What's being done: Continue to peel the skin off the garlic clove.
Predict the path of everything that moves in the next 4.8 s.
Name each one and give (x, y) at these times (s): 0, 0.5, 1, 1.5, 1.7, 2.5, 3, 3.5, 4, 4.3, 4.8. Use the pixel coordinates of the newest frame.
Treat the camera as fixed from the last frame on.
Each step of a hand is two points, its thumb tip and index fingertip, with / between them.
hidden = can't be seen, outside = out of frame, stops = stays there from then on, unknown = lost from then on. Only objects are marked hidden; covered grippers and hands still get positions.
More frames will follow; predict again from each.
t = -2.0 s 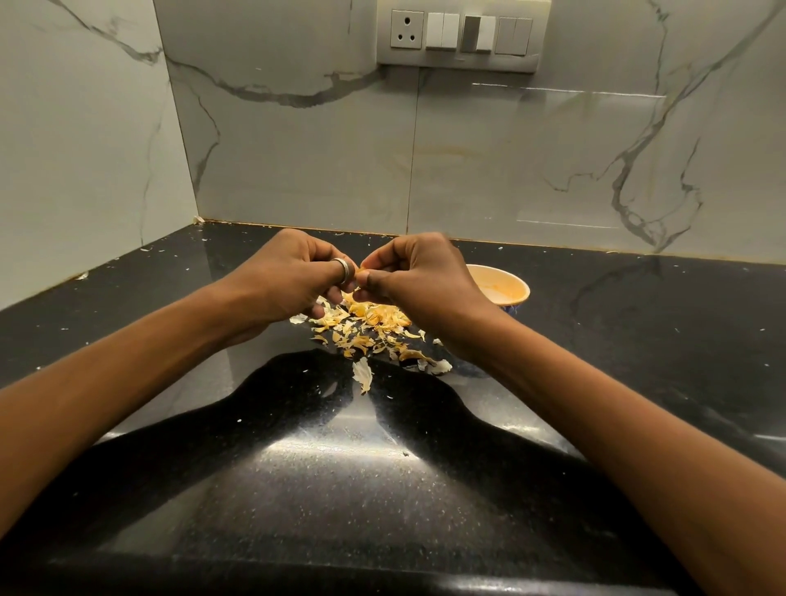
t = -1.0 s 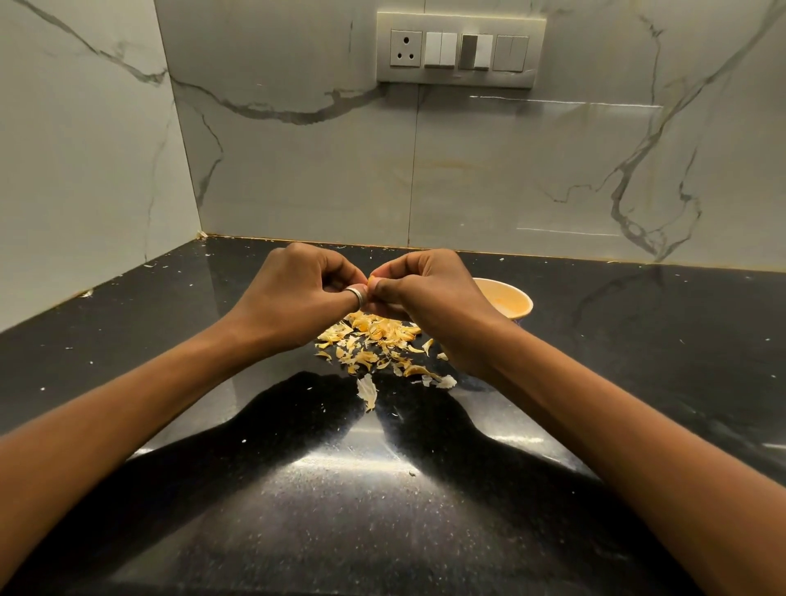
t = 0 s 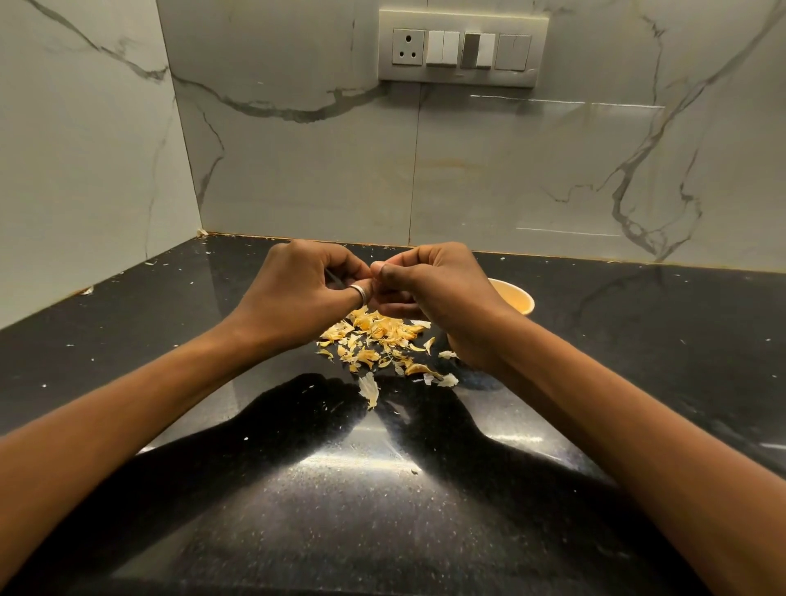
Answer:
small garlic clove: (372, 278) (370, 277) (368, 278) (364, 282) (364, 282) (362, 275) (360, 277) (357, 280) (349, 283) (342, 280) (364, 287)
left hand: (372, 284)/(370, 275) (369, 274)/(371, 273) (363, 277)/(365, 277) (353, 278)/(364, 290) (356, 279)/(364, 290) (356, 267)/(362, 285) (356, 268)/(365, 285) (353, 264)/(359, 284) (345, 268)/(352, 288) (338, 263)/(344, 284) (365, 284)/(363, 282)
right hand: (380, 273)/(379, 280) (378, 280)/(373, 285) (380, 288)/(369, 279) (393, 290)/(365, 272) (388, 287)/(365, 259) (381, 278)/(369, 258) (375, 283)/(368, 271) (381, 276)/(374, 270) (391, 269)/(387, 267) stops

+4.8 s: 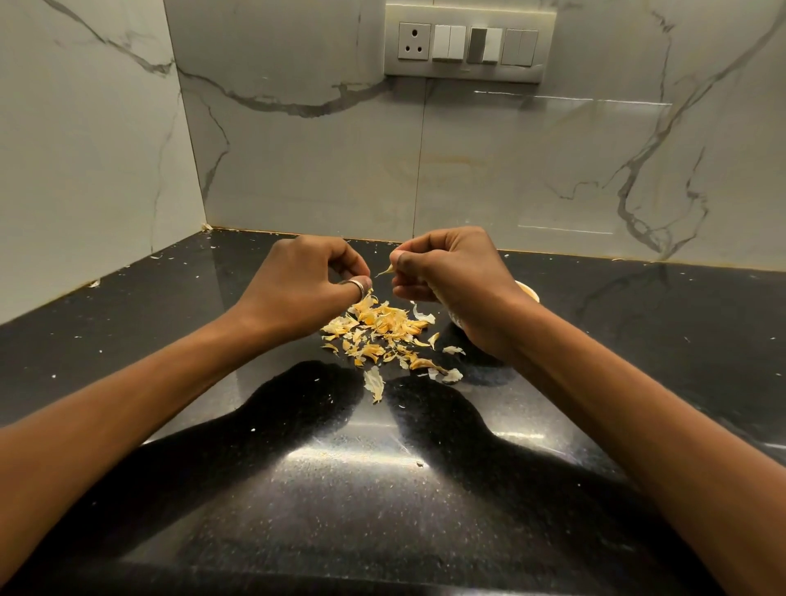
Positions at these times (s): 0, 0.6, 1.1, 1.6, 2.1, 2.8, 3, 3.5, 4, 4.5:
small garlic clove: (370, 281) (380, 274) (377, 270) (377, 266) (382, 270) (380, 270) (380, 271) (379, 270) (385, 266) (386, 264)
left hand: (370, 279)/(368, 276) (378, 276)/(371, 278) (365, 266)/(372, 283) (367, 255)/(373, 275) (344, 233)/(355, 247) (372, 266)/(382, 263) (375, 266)/(380, 265) (364, 261)/(367, 266) (360, 259)/(363, 268) (377, 272)/(365, 272)
right hand: (397, 261)/(395, 264) (388, 268)/(386, 271) (388, 266)/(378, 264) (391, 264)/(381, 261) (392, 269)/(378, 268) (389, 274)/(388, 260) (387, 275)/(389, 259) (392, 268)/(384, 264) (395, 265)/(386, 259) (398, 266)/(386, 256)

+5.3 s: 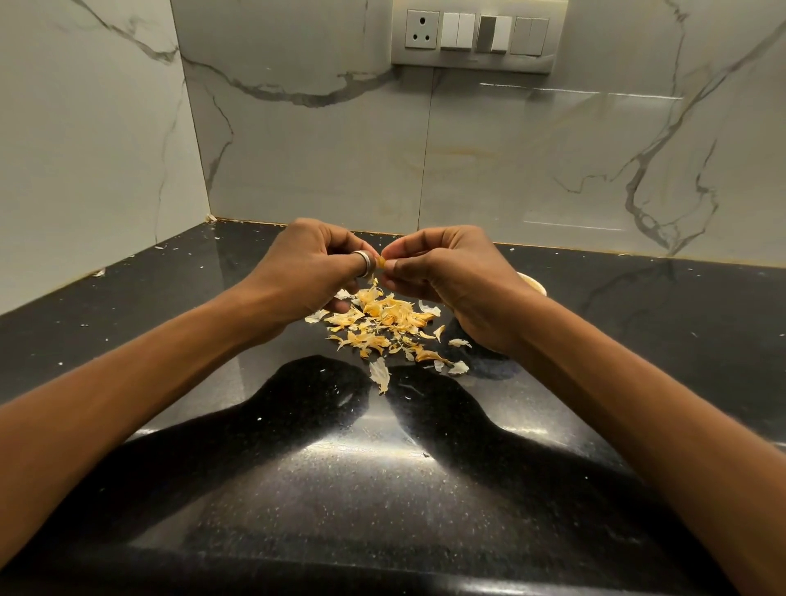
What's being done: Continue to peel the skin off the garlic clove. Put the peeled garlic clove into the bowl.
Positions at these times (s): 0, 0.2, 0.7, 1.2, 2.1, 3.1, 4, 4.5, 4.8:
small garlic clove: (381, 262) (386, 261) (399, 255) (418, 250) hidden hidden hidden hidden hidden
small garlic clove: hidden hidden hidden hidden hidden (417, 320) (390, 272) (384, 272) (381, 275)
left hand: (369, 257)/(376, 262) (367, 256)/(372, 263) (365, 255)/(368, 274) (372, 294)/(374, 283) (373, 276)/(348, 276) (369, 285)/(357, 281) (384, 274)/(385, 271) (375, 271)/(379, 275) (372, 264)/(376, 271)
right hand: (395, 273)/(386, 265) (398, 268)/(389, 260) (410, 265)/(396, 258) (429, 259)/(415, 246) (476, 268)/(469, 265) (429, 308)/(407, 305) (389, 284)/(391, 265) (383, 289)/(389, 266) (393, 285)/(392, 266)

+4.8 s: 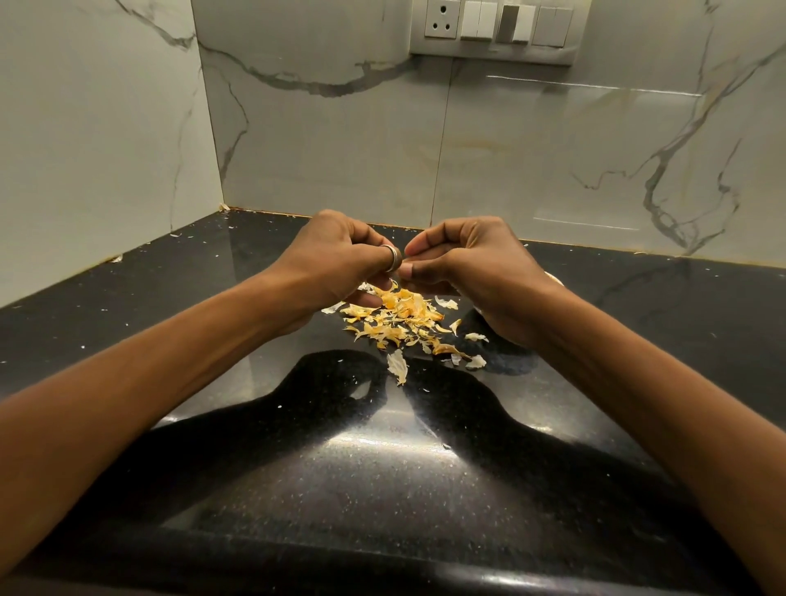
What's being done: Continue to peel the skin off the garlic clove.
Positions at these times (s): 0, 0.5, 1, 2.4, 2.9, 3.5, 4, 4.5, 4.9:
left hand: (391, 256)/(394, 262) (391, 267)/(392, 286) (385, 252)/(393, 253) (401, 274)/(407, 271) (401, 278)/(405, 274) (395, 273)/(400, 266) (393, 275)/(401, 271) (397, 268)/(401, 262) (399, 270)/(399, 260)
right hand: (412, 277)/(410, 258) (420, 269)/(406, 264) (418, 277)/(414, 278) (417, 260)/(413, 272) (413, 268)/(412, 279) (414, 267)/(413, 284) (413, 267)/(414, 284) (419, 251)/(416, 275) (415, 255)/(407, 271)

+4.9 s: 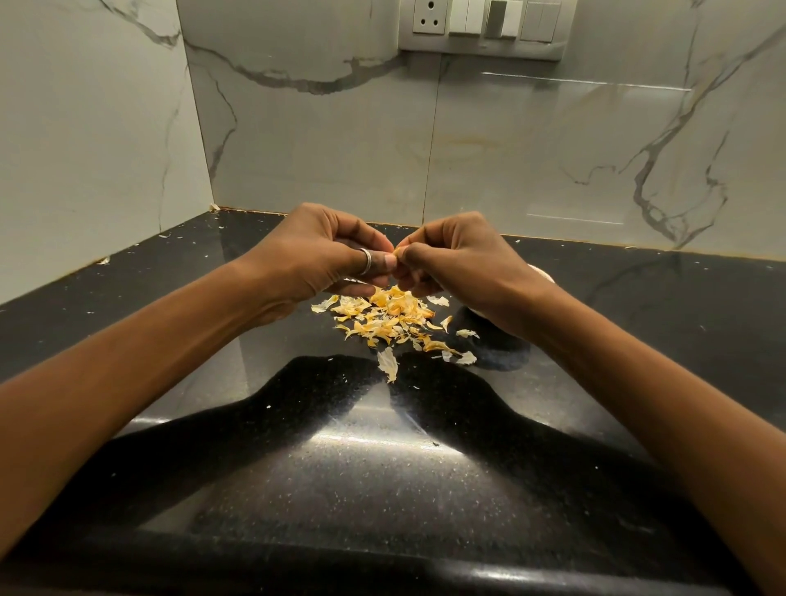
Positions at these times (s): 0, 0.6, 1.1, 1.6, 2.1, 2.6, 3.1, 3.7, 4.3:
small garlic clove: (398, 252) (396, 254) (399, 246) (389, 230) (393, 240) (394, 245) (396, 257) stops
left hand: (389, 268)/(388, 258) (386, 272)/(390, 252) (393, 263)/(393, 247) (383, 242)/(388, 233) (391, 254)/(391, 244) (386, 260)/(389, 254) (387, 268)/(394, 264) stops
right hand: (405, 252)/(397, 269) (409, 250)/(403, 265) (409, 243)/(400, 258) (410, 241)/(410, 262) (407, 251)/(404, 265) (404, 245)/(400, 250) (402, 248)/(400, 256) (402, 255)/(397, 264) (408, 257)/(405, 274)

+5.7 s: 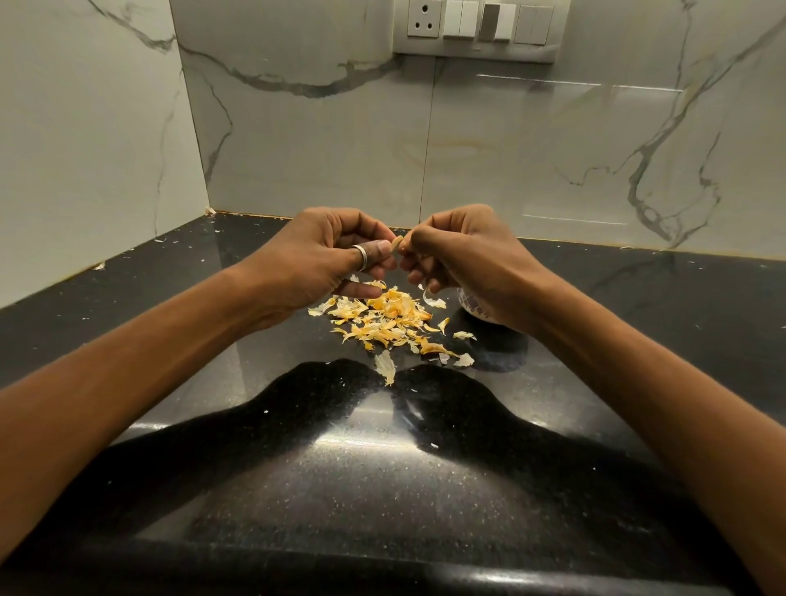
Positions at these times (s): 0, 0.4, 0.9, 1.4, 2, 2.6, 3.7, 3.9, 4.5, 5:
small garlic clove: (397, 243) (394, 238) (399, 242) (397, 239) (396, 245) (398, 236) (389, 226) stops
left hand: (384, 254)/(392, 245) (382, 248)/(390, 240) (387, 253)/(393, 236) (383, 254)/(392, 243) (381, 256)/(389, 247) (383, 253)/(390, 240) (377, 232)/(389, 233) (379, 232)/(391, 236) (384, 239)/(398, 250) (388, 238)/(402, 252)
right hand: (409, 241)/(401, 259) (405, 249)/(409, 257) (410, 249)/(412, 254) (411, 240)/(404, 249) (409, 250)/(400, 249) (406, 241)/(399, 245) (399, 268)/(402, 269) (405, 257)/(404, 262) (400, 246)/(392, 235) (402, 240)/(396, 217)

